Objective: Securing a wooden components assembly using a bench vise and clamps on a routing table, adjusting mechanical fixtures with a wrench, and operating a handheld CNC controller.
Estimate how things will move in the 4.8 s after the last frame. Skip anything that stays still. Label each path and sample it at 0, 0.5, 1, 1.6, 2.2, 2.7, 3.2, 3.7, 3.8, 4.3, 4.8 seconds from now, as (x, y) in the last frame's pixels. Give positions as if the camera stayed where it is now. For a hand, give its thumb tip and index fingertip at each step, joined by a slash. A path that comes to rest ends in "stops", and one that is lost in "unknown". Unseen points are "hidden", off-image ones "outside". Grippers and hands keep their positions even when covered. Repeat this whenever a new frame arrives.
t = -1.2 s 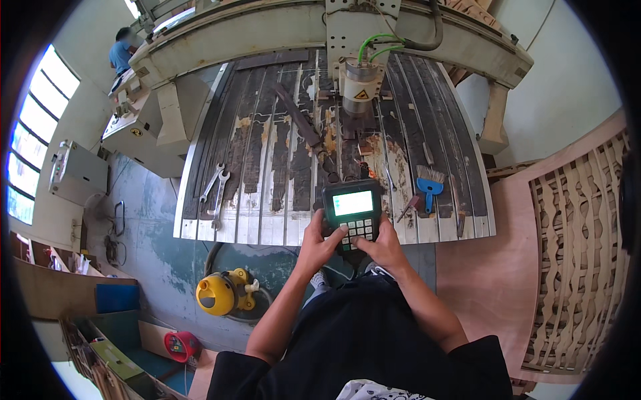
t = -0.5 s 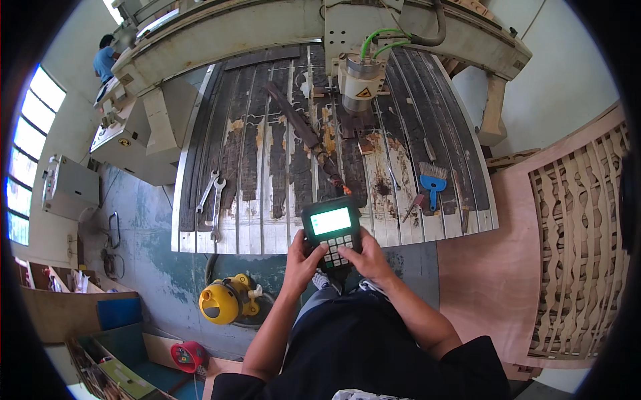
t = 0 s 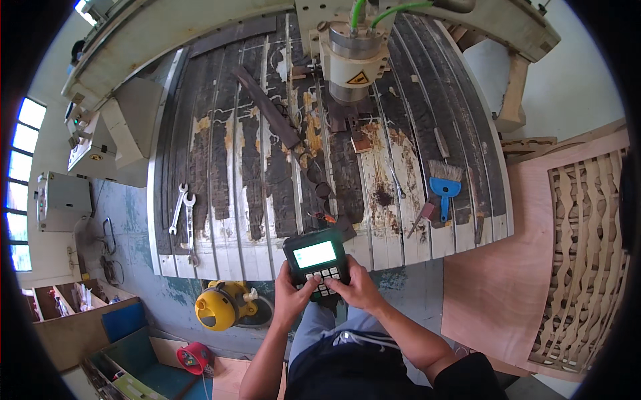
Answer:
black handheld CNC controller: (317, 264) (340, 245) (374, 243) stops
left hand: (318, 275)/(306, 262) (342, 260)/(328, 245) (370, 258)/(355, 241) (373, 258)/(354, 242) (373, 265)/(356, 246) stops
right hand: (327, 279)/(331, 262) (349, 256)/(350, 240) (377, 253)/(378, 238) (378, 253)/(379, 239) (378, 257)/(379, 242) stops

